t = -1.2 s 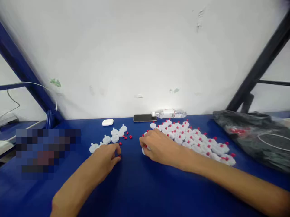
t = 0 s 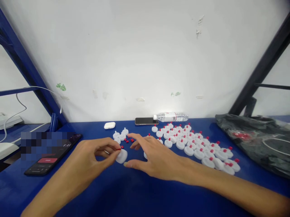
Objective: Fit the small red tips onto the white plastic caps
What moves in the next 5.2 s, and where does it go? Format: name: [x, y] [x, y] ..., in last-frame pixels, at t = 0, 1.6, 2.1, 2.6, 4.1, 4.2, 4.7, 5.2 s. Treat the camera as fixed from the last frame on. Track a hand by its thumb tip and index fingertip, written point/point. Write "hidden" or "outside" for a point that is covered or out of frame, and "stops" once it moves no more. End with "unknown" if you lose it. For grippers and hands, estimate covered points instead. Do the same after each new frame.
white plastic cap: [121, 157] [130, 148] [128, 153] [125, 151] hidden hidden hidden hidden
white plastic cap: hidden hidden hidden hidden [104, 159] [103, 160] [118, 160] [121, 162]
right hand: [126, 167]/[127, 137] [127, 155]/[122, 145] [131, 156]/[123, 156] [130, 155]/[125, 155] [134, 150]/[133, 151] [137, 150]/[135, 152] [136, 150]/[135, 150] [133, 144]/[130, 145]

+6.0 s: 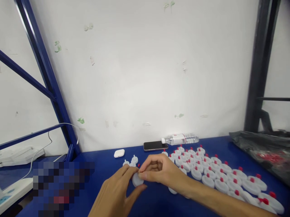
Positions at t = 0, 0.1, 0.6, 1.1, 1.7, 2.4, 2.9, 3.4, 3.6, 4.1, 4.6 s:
white plastic cap: [138, 179] [139, 179] [142, 175] [144, 174] outside [158, 210] stops
white plastic cap: [119, 181] [119, 181] [119, 181] [119, 181] [123, 187] [129, 188] [133, 187] [136, 186] [138, 183] [144, 180] [146, 180]
small red tip: [140, 172] [140, 173] [145, 178] [146, 180] [151, 191] [157, 203] stops
small red tip: hidden hidden hidden hidden [148, 176] hidden hidden [141, 182] hidden hidden hidden
left hand: [141, 183]/[141, 176] [141, 181]/[141, 172] [138, 177]/[145, 166] [125, 178]/[127, 162] [118, 192]/[126, 182] [127, 190]/[133, 180] [132, 190]/[136, 181] [136, 190]/[140, 185] [140, 185]/[144, 182] [150, 184]/[146, 175] [150, 184]/[145, 181]
right hand: [140, 182]/[140, 175] [140, 179]/[141, 173] [142, 186]/[131, 176] [143, 190]/[136, 174] [148, 204]/[145, 208] [159, 183]/[152, 186] [153, 181]/[143, 184] [142, 183]/[139, 183] [140, 184]/[139, 171] [139, 173]/[137, 172] [140, 174]/[139, 170]

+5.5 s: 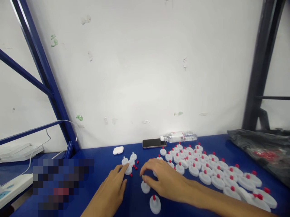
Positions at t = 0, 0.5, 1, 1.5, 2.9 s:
white plastic cap: [128, 171] [127, 172] [137, 181] [148, 174] [140, 188]
small red tip: [131, 175] [131, 175] [131, 175] [131, 175] [139, 178]
left hand: [124, 178]/[129, 164] [122, 180]/[126, 166] [132, 177]/[133, 180] [123, 183]/[130, 172] [138, 174]/[142, 178]
right hand: [145, 177]/[141, 177] [142, 197]/[140, 188] [139, 193]/[135, 169] [145, 178]/[143, 171] [136, 186]/[134, 189]

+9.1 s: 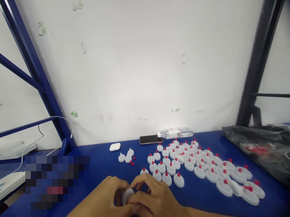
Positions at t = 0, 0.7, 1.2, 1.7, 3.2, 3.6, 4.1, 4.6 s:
white plastic cap: [128, 196] [137, 194] [141, 202] stops
white plastic cap: [128, 159] [128, 159] [128, 158] [142, 176] [140, 179] [139, 182] [137, 190] [138, 188]
small red tip: hidden hidden hidden [137, 164] [137, 171] hidden hidden hidden
left hand: [134, 204]/[130, 197] [125, 165]/[127, 162] [125, 153]/[125, 156] [138, 162]/[137, 166] [138, 169]/[139, 172] [136, 182]/[145, 166] [134, 211]/[149, 195] [137, 206]/[146, 198]
right hand: [131, 208]/[130, 200] [139, 194]/[131, 184] [137, 198]/[131, 179] [135, 179]/[136, 184] [135, 181]/[137, 190] [134, 193]/[131, 180] [132, 200]/[127, 192] [137, 197]/[130, 199]

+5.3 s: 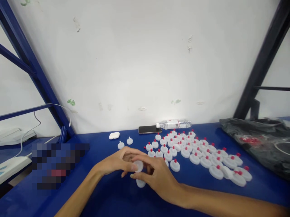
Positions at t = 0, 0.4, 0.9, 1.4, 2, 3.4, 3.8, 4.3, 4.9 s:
white plastic cap: [138, 166] [136, 159] [135, 152] [139, 161] stops
white plastic cap: [121, 145] [121, 145] [121, 145] [121, 145] [121, 145] [121, 146] [122, 138] [140, 141] [143, 143]
small red tip: hidden hidden [134, 145] [138, 156] stops
left hand: [139, 170]/[148, 160] [138, 149]/[144, 153] [138, 142]/[138, 148] [140, 144]/[144, 146] [138, 145]/[139, 153] [122, 141]/[124, 141] [122, 136]/[125, 135] [138, 147]/[144, 146] [141, 146]/[146, 141]
right hand: [130, 177]/[128, 165] [136, 169]/[133, 151] [144, 159]/[140, 153] [139, 202]/[131, 211] [139, 204]/[132, 212] [138, 206]/[131, 211] [139, 186]/[129, 182] [140, 145]/[140, 140] [139, 148]/[138, 140]

